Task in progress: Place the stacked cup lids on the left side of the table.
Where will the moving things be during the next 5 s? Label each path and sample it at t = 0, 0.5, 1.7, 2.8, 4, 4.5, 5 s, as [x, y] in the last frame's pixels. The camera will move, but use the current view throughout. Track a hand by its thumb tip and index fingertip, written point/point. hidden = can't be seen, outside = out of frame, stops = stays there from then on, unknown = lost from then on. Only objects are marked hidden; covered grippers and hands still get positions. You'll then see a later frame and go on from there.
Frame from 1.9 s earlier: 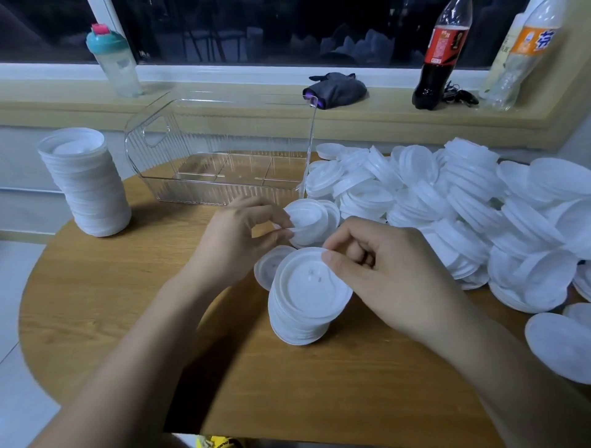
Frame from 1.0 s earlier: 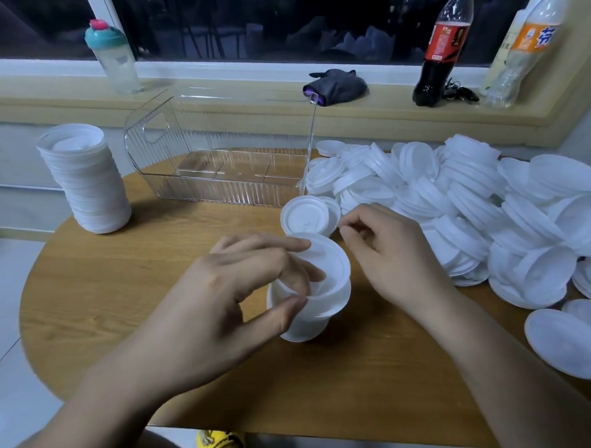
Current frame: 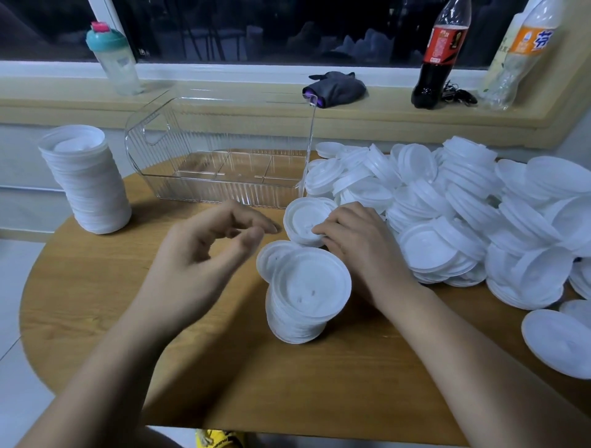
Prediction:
white cup lid: [307, 220] [316, 198] [314, 288] hidden hidden hidden hidden
white cup lid: [275, 260] [278, 258] [279, 237] [299, 283] [306, 291] [306, 291] hidden
white cup lid: hidden [310, 221] [310, 221] [310, 221] [284, 201] [299, 240] [309, 294]
white cup lid: hidden hidden hidden [328, 214] [322, 210] [372, 201] [332, 257]
left hand: [257, 232]/[268, 234] [281, 285]/[278, 243] [275, 271]/[263, 197] [300, 297]/[314, 238] [294, 217]/[286, 194] [292, 272]/[290, 191] [313, 332]/[318, 208]
right hand: [333, 238]/[321, 233] [340, 223]/[335, 223] [357, 285]/[341, 278] [346, 251]/[336, 234] [342, 232]/[342, 232] [388, 236]/[393, 245] [362, 290]/[364, 297]

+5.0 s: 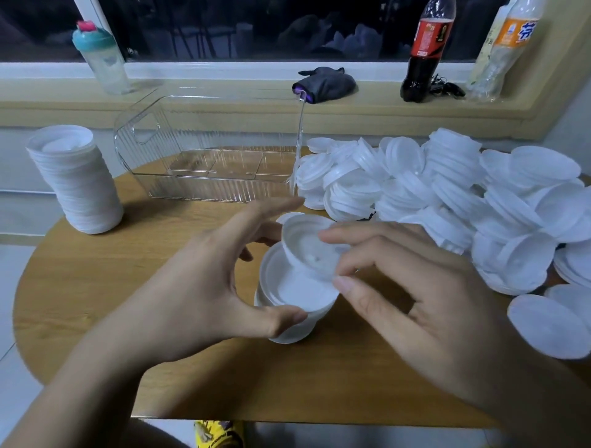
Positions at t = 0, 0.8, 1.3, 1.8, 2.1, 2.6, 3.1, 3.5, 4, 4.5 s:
white cup lid: [316, 246] [282, 267] [286, 271] [286, 271] [286, 271] hidden hidden hidden hidden hidden
white cup lid: [290, 218] [290, 218] [290, 218] [303, 223] [311, 211] [290, 247] [283, 260] [289, 262] stops
few nested white cup lids: hidden [416, 237] [416, 237] [416, 237] [416, 237] [416, 237] [416, 237] [416, 237] [418, 238] [399, 238]
left hand: [301, 320]/[304, 199] [290, 319]/[296, 225] [285, 322]/[291, 226] [296, 338]/[305, 232] [290, 317]/[293, 233] [302, 308]/[283, 208] [297, 314]/[292, 223] [299, 304]/[297, 227] [310, 308]/[302, 226] [332, 315]/[322, 228]
right hand: [347, 278]/[349, 284] [296, 311]/[294, 303] [334, 247]/[320, 235] [319, 258]/[318, 258] [326, 227]/[325, 228] [322, 275]/[312, 277] [318, 290]/[300, 293] [316, 287]/[298, 282] [422, 260]/[422, 249] [401, 254]/[398, 251]

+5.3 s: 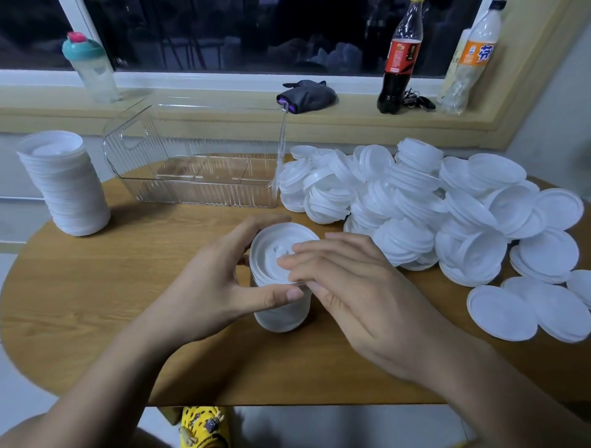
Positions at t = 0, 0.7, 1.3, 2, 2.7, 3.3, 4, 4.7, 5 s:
tall stack of white cup lids: [282, 279] [282, 279] [282, 279] [282, 279] [282, 279] [282, 279] [239, 255] [137, 192] [128, 185]
white cup lid: [339, 273] [334, 278] [284, 250] [294, 249] [294, 249] hidden hidden hidden hidden
few nested white cup lids: [404, 239] [404, 239] [404, 239] [401, 243] [363, 241] [285, 242] [241, 223] hidden hidden
left hand: [297, 293]/[292, 223] [299, 288]/[290, 222] [301, 299]/[290, 217] [301, 294]/[292, 225] [302, 294]/[289, 217] [298, 282]/[287, 222] [255, 313]/[239, 241] [151, 234]/[123, 211] [131, 228]/[111, 223]
right hand: [315, 280]/[296, 281] [345, 297]/[349, 297] [309, 278]/[296, 278] [389, 266]/[391, 254] [360, 249]/[358, 250] [311, 268]/[299, 268] [262, 258]/[253, 245] [157, 197]/[145, 177] [139, 187]/[123, 163]

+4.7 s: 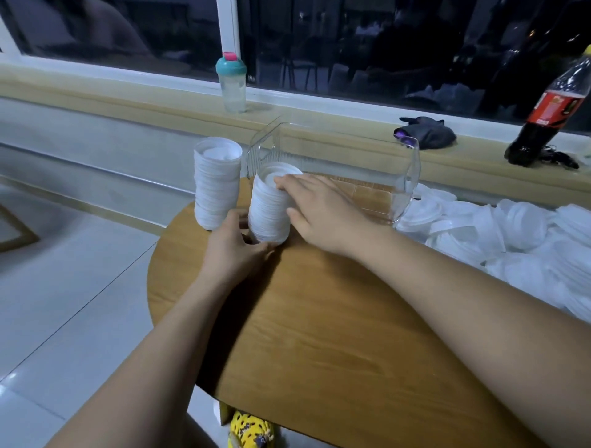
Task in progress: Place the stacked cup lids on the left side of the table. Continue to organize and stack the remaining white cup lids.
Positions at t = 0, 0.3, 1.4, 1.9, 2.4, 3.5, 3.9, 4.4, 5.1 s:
tall stack of white cup lids: [272, 203] [263, 195] [268, 194] stops
few nested white cup lids: outside outside outside outside outside outside outside outside [533, 399]
short stack of white cup lids: [562, 337] [562, 337] [562, 337] [562, 337] [572, 346] [530, 345] [541, 396] [526, 406] [530, 401]
white cup lid: hidden hidden hidden hidden hidden hidden [525, 379] [477, 366] [463, 407]
left hand: [276, 245]/[256, 218] [259, 235]/[244, 226] [391, 297]/[389, 276] [501, 368]/[504, 342] [590, 388]/[530, 309] [561, 381]/[510, 317] [551, 409]/[495, 343] [449, 309]/[436, 352] [444, 333]/[450, 341]
right hand: [296, 214]/[288, 193] [282, 201]/[272, 177] [475, 307]/[463, 276] outside outside outside outside [553, 415]/[532, 397] [488, 410]/[468, 387]

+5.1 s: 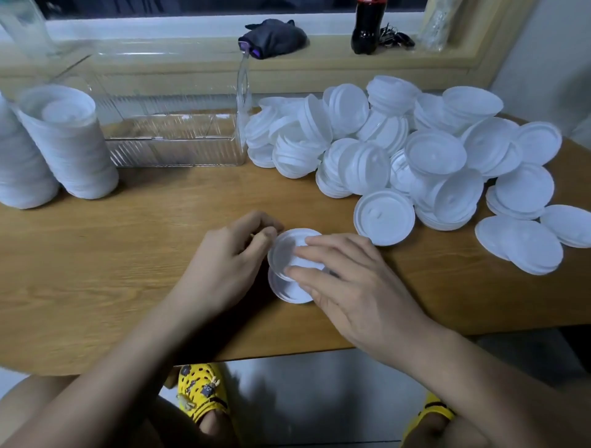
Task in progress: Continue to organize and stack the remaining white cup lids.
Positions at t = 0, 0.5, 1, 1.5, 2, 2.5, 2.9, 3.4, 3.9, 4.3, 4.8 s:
few nested white cup lids: [297, 255] [302, 263] [312, 272] [315, 277] [315, 277] [315, 277] [315, 277] hidden hidden hidden hidden
short stack of white cup lids: [344, 260] [349, 256] [347, 255] [350, 244] [329, 229] [292, 213] [306, 250] [303, 278] [296, 290] hidden hidden
white cup lid: [384, 217] [384, 217] [384, 217] [384, 217] [384, 217] [384, 217] [404, 216] [398, 208] [315, 257] [302, 274] [308, 277]
left hand: [269, 229]/[281, 235] [306, 265]/[303, 227] [327, 315]/[325, 247] [337, 280]/[323, 220] [336, 264]/[314, 202] [301, 234]/[290, 202] [295, 226]/[293, 243] [297, 257]/[287, 257] [283, 231]/[299, 227] [284, 243]/[295, 244] [293, 230]/[297, 227]
right hand: [312, 281]/[295, 269] [352, 279]/[347, 243] [351, 278]/[354, 251] [345, 263]/[353, 220] [341, 247]/[343, 222] [390, 242]/[393, 227] [397, 244]/[400, 242] [407, 228]/[404, 234] [337, 281]/[333, 286] [326, 296]/[320, 299] [378, 256]/[368, 244]

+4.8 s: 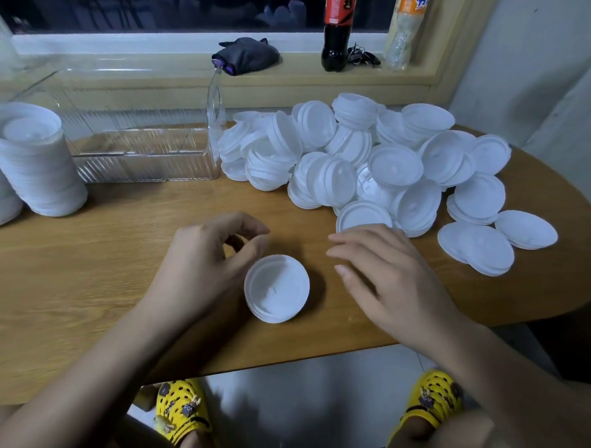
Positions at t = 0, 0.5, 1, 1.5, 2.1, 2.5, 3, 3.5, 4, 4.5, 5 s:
white cup lid: [364, 219] [367, 224] [374, 218] [372, 215] [296, 258] [280, 274] [271, 276] [272, 277] hidden hidden hidden
few nested white cup lids: [339, 181] [339, 181] [322, 176] [285, 235] [276, 234] [276, 234] [279, 231] [278, 227] [274, 278] [263, 306] hidden
white cup lid: hidden hidden [364, 247] [364, 247] [364, 247] [364, 247] [364, 247] [361, 244] [358, 227] [286, 269] [264, 279]
left hand: [262, 243]/[265, 240] [321, 178]/[310, 174] [330, 177]/[316, 185] [278, 264]/[276, 252] [259, 313]/[267, 307] [221, 283]/[230, 282] [253, 241]/[267, 230] [265, 245]/[264, 237] [250, 292]/[254, 291] [247, 309]/[255, 311] [212, 278]/[226, 266]
right hand: [345, 265]/[335, 254] [368, 251]/[370, 251] [387, 241]/[382, 249] [389, 251]/[383, 257] [316, 290]/[311, 295] [295, 303]/[291, 308] [306, 310]/[284, 293] [366, 274]/[363, 263] [368, 257]/[362, 253] [306, 296]/[303, 297] [287, 302]/[285, 307]

